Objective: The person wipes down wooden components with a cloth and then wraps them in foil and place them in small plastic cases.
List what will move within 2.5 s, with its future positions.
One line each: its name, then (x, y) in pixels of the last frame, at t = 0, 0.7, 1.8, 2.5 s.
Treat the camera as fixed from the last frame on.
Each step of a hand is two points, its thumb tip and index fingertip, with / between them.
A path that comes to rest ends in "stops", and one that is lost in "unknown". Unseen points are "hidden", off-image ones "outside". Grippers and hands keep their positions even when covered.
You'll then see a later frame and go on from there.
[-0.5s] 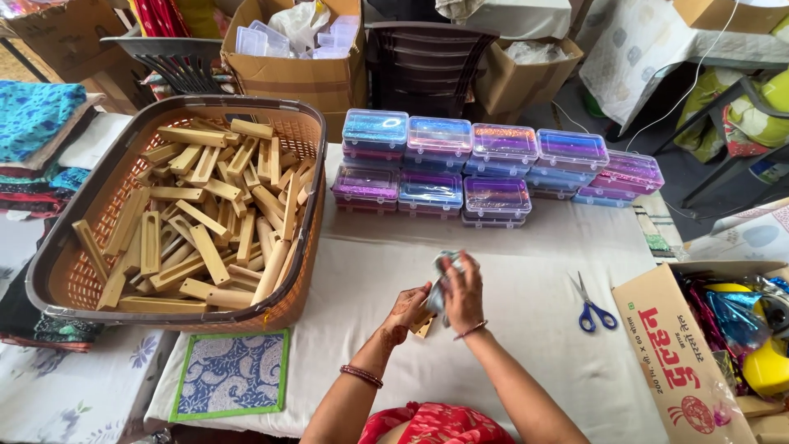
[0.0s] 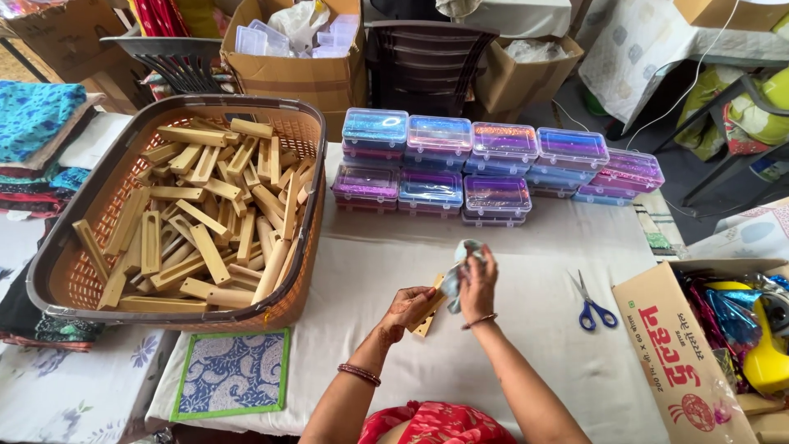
grey-blue wiping cloth: (457, 274) (422, 325) (434, 302) (467, 292)
slotted wooden block: (434, 294) (416, 291) (425, 287) (423, 292)
flat wooden piece with hole: (427, 317) (427, 317) (398, 284) (414, 283)
left hand: (432, 287)/(439, 295) (410, 294)/(407, 290) (419, 330)/(412, 294) (421, 328)/(416, 303)
right hand: (453, 277)/(456, 257) (428, 332)/(424, 305) (443, 316)/(433, 310) (471, 293)/(462, 281)

